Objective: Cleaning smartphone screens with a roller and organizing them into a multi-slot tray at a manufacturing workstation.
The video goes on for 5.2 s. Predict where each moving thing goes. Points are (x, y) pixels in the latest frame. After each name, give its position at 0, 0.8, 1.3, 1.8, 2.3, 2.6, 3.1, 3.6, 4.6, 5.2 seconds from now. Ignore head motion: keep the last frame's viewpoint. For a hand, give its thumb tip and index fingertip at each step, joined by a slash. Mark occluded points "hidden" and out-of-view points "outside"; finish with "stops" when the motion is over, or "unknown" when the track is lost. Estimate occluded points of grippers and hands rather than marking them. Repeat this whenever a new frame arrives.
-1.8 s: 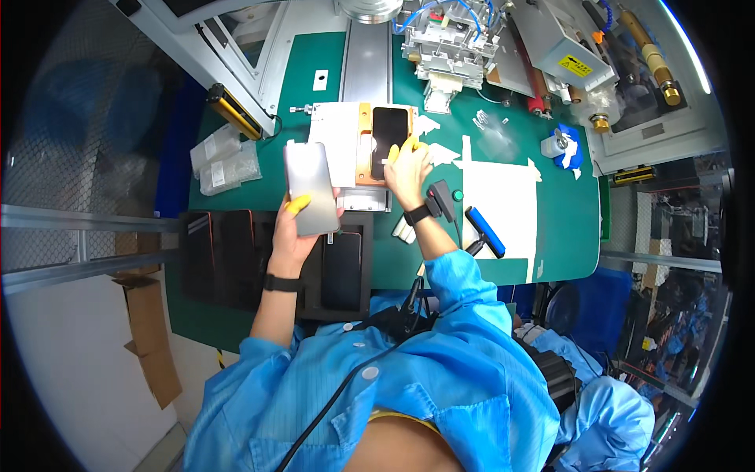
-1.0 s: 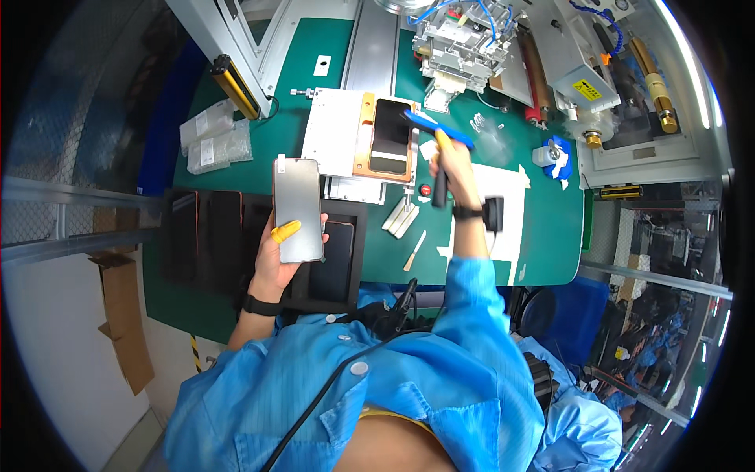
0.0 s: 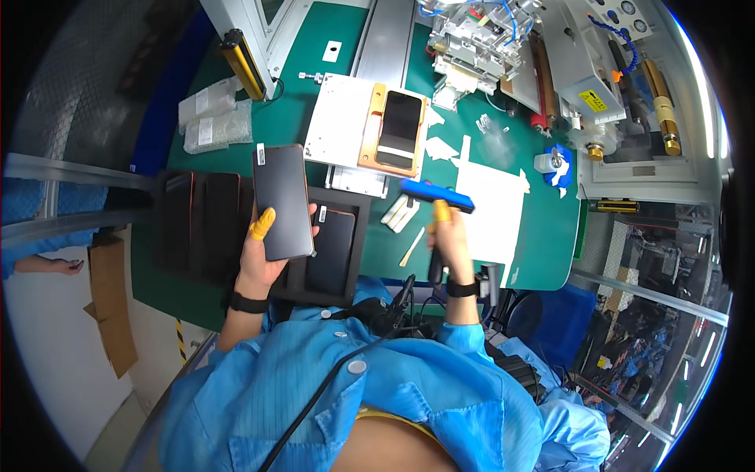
blue roller with black handle: (438, 206) (462, 241) (470, 233) (463, 237) (463, 237) (463, 237) (463, 237) (463, 237) (468, 161) (435, 107)
smartphone with dark screen: (283, 202) (328, 205) (316, 213) (154, 216) hidden hidden hidden hidden hidden hidden
smartphone with dark screen: (399, 130) (399, 130) (399, 130) (399, 130) (399, 130) (399, 130) (399, 130) (394, 124) (271, 230) (278, 236)
smartphone with dark screen: (221, 215) (221, 215) (221, 215) (227, 214) (264, 218) (232, 212) (267, 200) (436, 155) (400, 131) (400, 131)
smartphone with dark screen: (178, 211) (178, 211) (178, 211) (184, 208) (205, 213) (178, 208) stops
black foam slotted tray: (257, 237) (257, 237) (257, 237) (274, 234) (284, 234) (279, 228) (263, 235) stops
left hand: (269, 210)/(283, 188) (271, 202)/(317, 181) (287, 210)/(322, 194) (140, 218)/(137, 205) (179, 208)/(171, 194) (164, 234)/(159, 225) (238, 177)/(236, 166) (391, 132)/(371, 121) (259, 238)/(255, 219) (260, 238)/(260, 225)
right hand: (438, 209)/(436, 213) (458, 238)/(455, 244) (470, 227)/(462, 235) (364, 241)/(382, 232) (409, 245)/(421, 234) (306, 232)/(308, 211) (285, 223)/(294, 211) (444, 170)/(454, 156) (463, 166)/(459, 171) (429, 103)/(426, 123)

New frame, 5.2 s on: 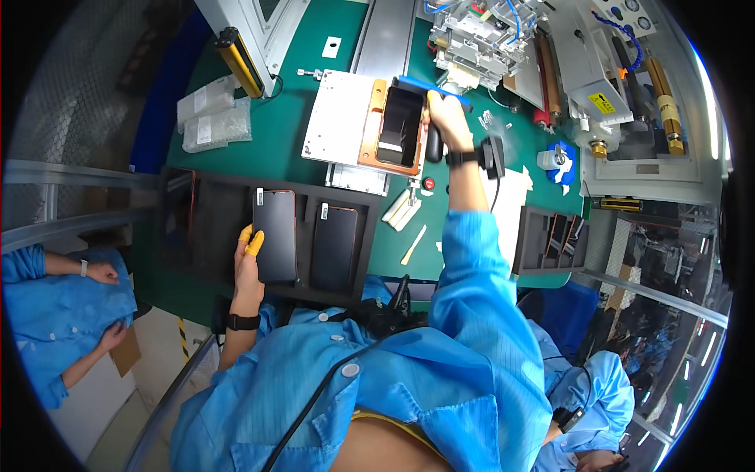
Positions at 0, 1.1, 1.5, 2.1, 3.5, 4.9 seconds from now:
blue roller with black handle: (434, 101) (446, 231) (469, 220) (468, 233) (468, 233) (466, 218)
smartphone with dark screen: (399, 126) (399, 126) (399, 126) (399, 126) (399, 126) (309, 185)
smartphone with dark screen: (178, 209) (178, 209) (178, 209) (178, 209) (449, 208) (397, 125)
left hand: (258, 236)/(258, 223) (247, 235)/(245, 221) (262, 242)/(249, 221) (276, 274)/(280, 254) (360, 129)/(354, 125) (307, 192)/(296, 168)
right hand: (428, 97)/(425, 117) (450, 224)/(450, 231) (467, 213)/(466, 220) (295, 199)/(290, 188) (458, 215)/(462, 202) (463, 209)/(460, 212)

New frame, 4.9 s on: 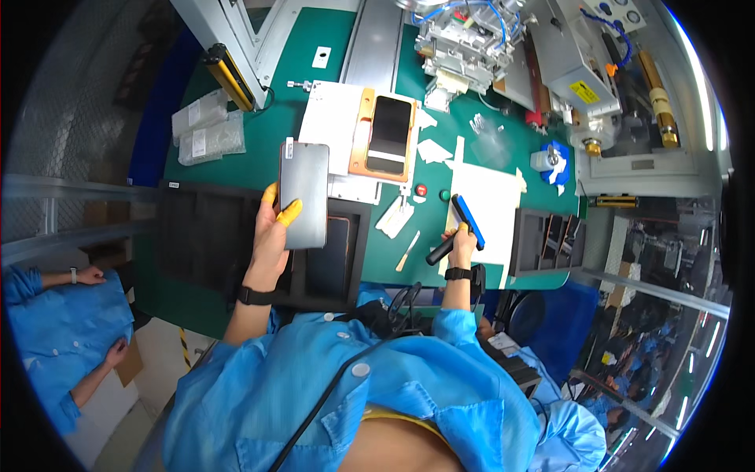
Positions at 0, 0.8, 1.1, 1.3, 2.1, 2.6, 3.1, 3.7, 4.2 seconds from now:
blue roller with black handle: (464, 225) (422, 102) (428, 203) (470, 213) (482, 220) (466, 240) stops
smartphone with dark screen: (304, 195) (287, 206) (293, 206) (304, 206) (209, 228) (238, 242) (238, 242) hidden hidden
smartphone with dark screen: (554, 240) (554, 240) (554, 240) (554, 240) (554, 240) (554, 240) (438, 240) (395, 232) (274, 233)
smartphone with dark screen: (571, 237) (571, 237) (571, 237) (571, 237) (571, 237) (571, 237) (483, 229) (323, 229) (218, 234)
black foam slotted tray: (549, 243) (549, 243) (549, 243) (549, 243) (549, 243) (549, 243) (425, 245) (336, 226) (265, 238)
left hand: (303, 202)/(293, 178) (285, 218)/(275, 196) (284, 211)/(283, 193) (267, 204)/(287, 191) (190, 228)/(186, 217) (234, 228)/(216, 206) (395, 248)/(395, 225) (214, 249)/(215, 215) (157, 232)/(154, 214)
right hand: (461, 217)/(457, 220) (416, 103)/(416, 124) (432, 208)/(437, 211) (462, 211)/(463, 218) (472, 216)/(470, 225) (509, 246)/(521, 246) (476, 240)/(474, 238) (465, 250)/(471, 241) (314, 254)/(323, 235)

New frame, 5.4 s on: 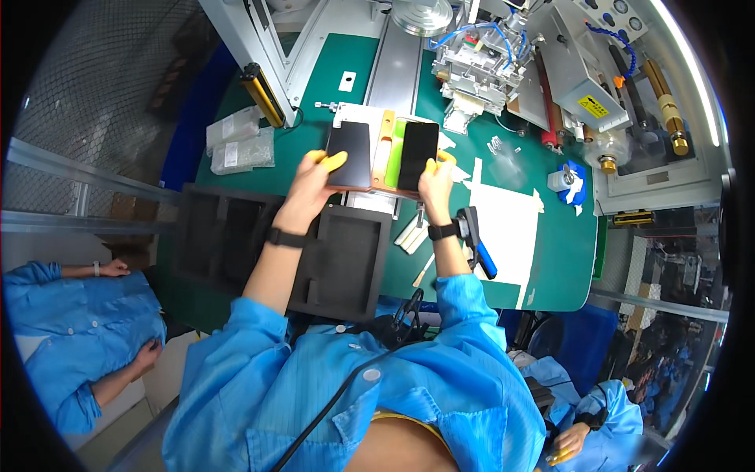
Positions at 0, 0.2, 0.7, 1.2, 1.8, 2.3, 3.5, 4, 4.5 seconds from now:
blue roller with black handle: (485, 258) (485, 258) (478, 252) (429, 130) (417, 190) (479, 238) (485, 254) stops
smartphone with dark screen: (349, 156) (322, 179) (337, 211) (342, 221) (338, 221) (336, 223) (355, 259) (359, 281) (360, 281)
small knife with pale handle: (423, 270) (423, 270) (423, 270) (423, 270) (423, 270) (423, 270) (426, 266) (389, 292) hidden
left hand: (345, 156)/(340, 152) (312, 190)/(315, 180) (342, 219)/(337, 211) (333, 236)/(338, 237) (331, 238)/(336, 234) (326, 241)/(331, 236) (367, 275)/(379, 250) (381, 285)/(379, 273) (369, 278)/(374, 261)
right hand: (431, 161)/(440, 156) (421, 169)/(435, 160) (476, 250)/(474, 256) (424, 131)/(426, 153) (414, 192)/(427, 201) (474, 234)/(474, 247) (425, 275)/(430, 268) (391, 296)/(392, 285) (460, 229)/(465, 218)

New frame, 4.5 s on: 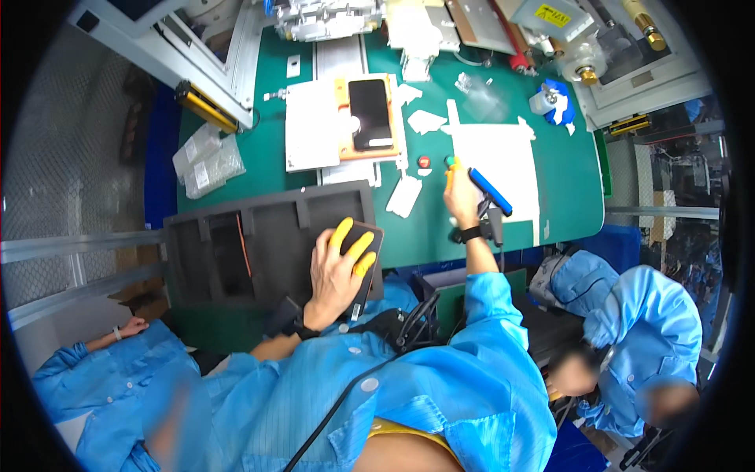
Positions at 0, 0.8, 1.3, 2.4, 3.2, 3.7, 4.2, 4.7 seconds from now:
smartphone with dark screen: (356, 265) (350, 273) (355, 269) hidden (357, 265) (357, 267) (352, 264) (340, 242)
small knife with pale handle: hidden hidden (395, 243) (390, 238) (397, 260) (401, 266) (424, 211) (424, 211)
left hand: (367, 258)/(366, 239) (365, 268)/(364, 259) (368, 258)/(369, 241) unknown
right hand: (450, 177)/(452, 165) (378, 281)/(376, 272) (400, 244)/(398, 231) (394, 246)/(395, 238) (389, 241)/(384, 233) (392, 240)/(386, 232) (440, 193)/(443, 179) (261, 252)/(271, 242)

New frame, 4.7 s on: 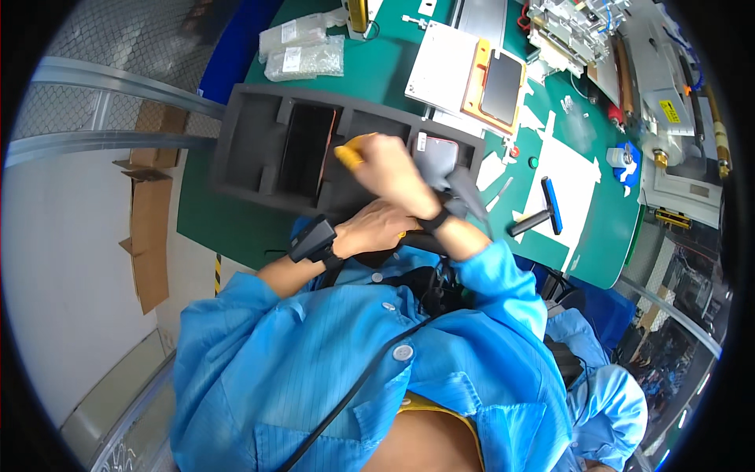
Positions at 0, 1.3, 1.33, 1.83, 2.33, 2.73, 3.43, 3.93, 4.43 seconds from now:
blue roller with black handle: (547, 209) (547, 209) (547, 209) (544, 206) (518, 76) (521, 60) (447, 86) (379, 105) (385, 105)
smartphone with dark screen: (501, 86) (443, 83) (435, 90) (420, 118) (404, 133) (391, 141) (384, 147) stops
smartphone with dark screen: (306, 150) (514, 83) (515, 83) (508, 74) stops
left hand: (401, 229)/(420, 223) (424, 90)/(409, 74) (416, 97)/(402, 79) (404, 132)/(394, 111) (393, 151)/(379, 126) (374, 157)/(366, 133) (426, 191)/(403, 137) (410, 173)/(402, 160) (415, 173)/(405, 162)
right hand: (344, 157)/(356, 152) (489, 102)/(502, 94) (490, 103)/(503, 96) (540, 201)/(533, 206) (510, 78)/(510, 89) (510, 56)/(504, 79) (434, 114)/(439, 117) (457, 96)/(474, 106) (453, 95)/(470, 105)

